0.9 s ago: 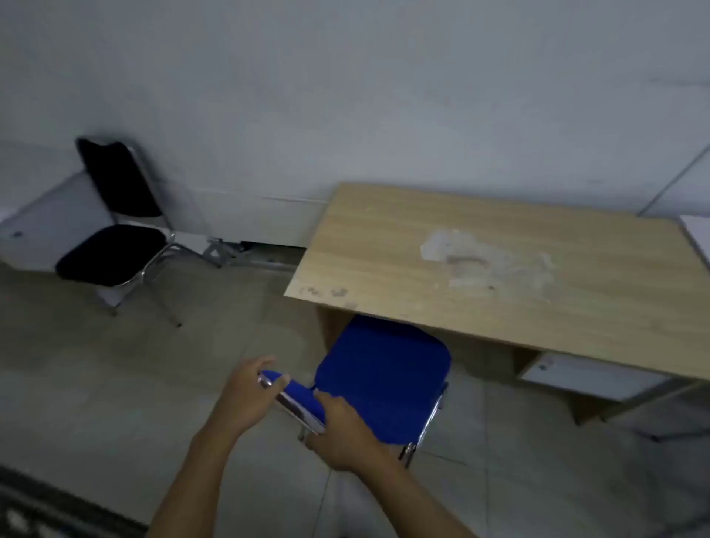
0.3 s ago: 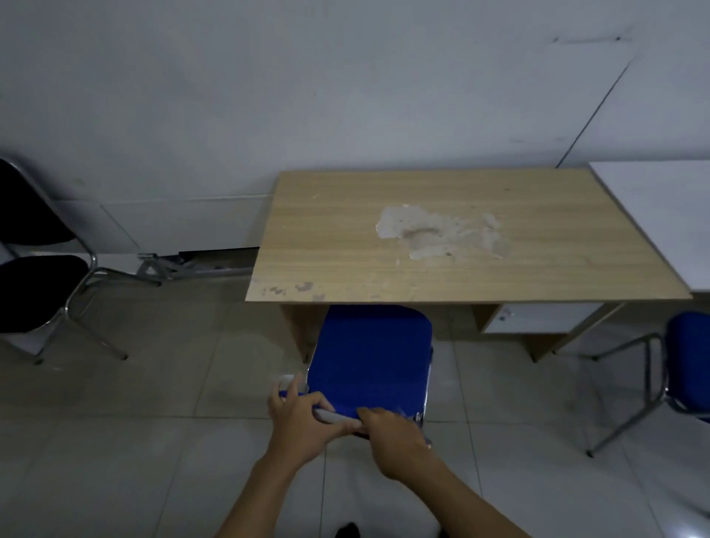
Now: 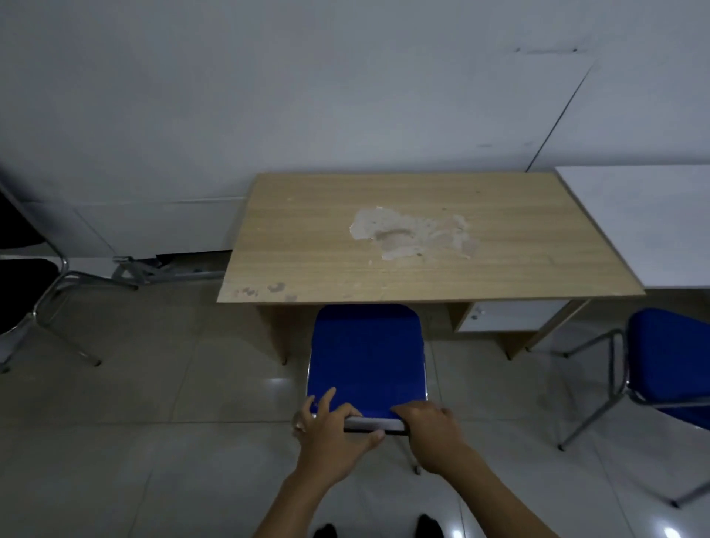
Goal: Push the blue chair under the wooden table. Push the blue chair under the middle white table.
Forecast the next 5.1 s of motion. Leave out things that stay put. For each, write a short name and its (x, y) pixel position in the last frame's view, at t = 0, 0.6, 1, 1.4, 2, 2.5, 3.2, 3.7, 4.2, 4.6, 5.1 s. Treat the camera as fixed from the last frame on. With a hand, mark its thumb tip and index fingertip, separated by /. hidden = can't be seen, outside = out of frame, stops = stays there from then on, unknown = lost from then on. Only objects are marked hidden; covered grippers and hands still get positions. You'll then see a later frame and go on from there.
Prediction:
blue chair with chrome frame: (366, 372) (366, 372) (366, 355) (368, 338) (347, 328) stops
blue chair with chrome frame: (670, 366) (670, 366) (670, 366) (670, 366) (670, 366) (670, 366) outside outside outside outside outside
left hand: (383, 435)/(362, 426) (375, 408)/(346, 389) (374, 348)/(350, 342) (376, 297)/(351, 300) (418, 336)/(404, 320) (660, 373)/(645, 363) outside outside outside outside outside
right hand: (414, 427)/(394, 414) (402, 411)/(413, 397) (400, 352)/(413, 344) (401, 303)/(411, 300) (440, 330)/(447, 311) (688, 385)/(688, 367) outside outside outside outside outside

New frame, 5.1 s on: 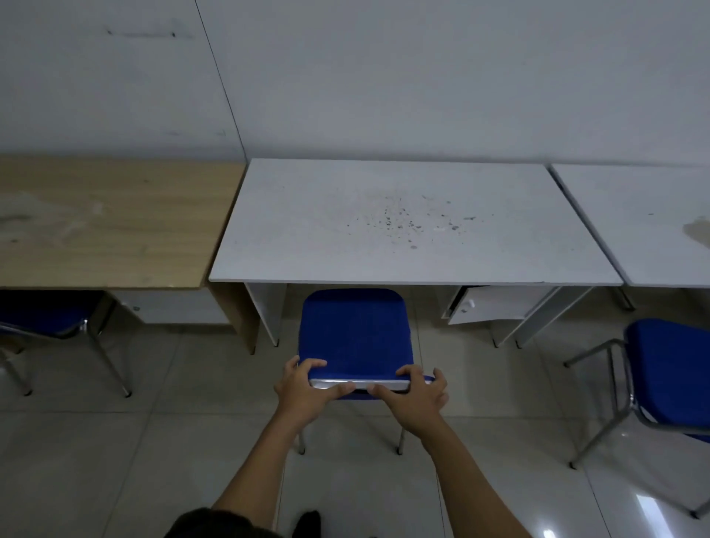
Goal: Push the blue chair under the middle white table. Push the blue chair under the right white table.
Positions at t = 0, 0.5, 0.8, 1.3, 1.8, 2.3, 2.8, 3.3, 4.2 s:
blue chair with chrome frame: (355, 347) (357, 296) (354, 279) (363, 274) (318, 314) stops
blue chair with chrome frame: (671, 377) (671, 377) (671, 377) (671, 377) (671, 377) (671, 377) outside (679, 395) (686, 373)
left hand: (353, 386)/(328, 364) (350, 307)/(326, 292) (348, 273)/(325, 264) (346, 274)/(330, 268) (506, 297)/(501, 291) outside outside outside outside
right hand: (371, 385)/(395, 375) (365, 307)/(387, 305) (363, 275)/(384, 276) (387, 268)/(402, 262) (555, 298)/(558, 297) outside outside outside outside

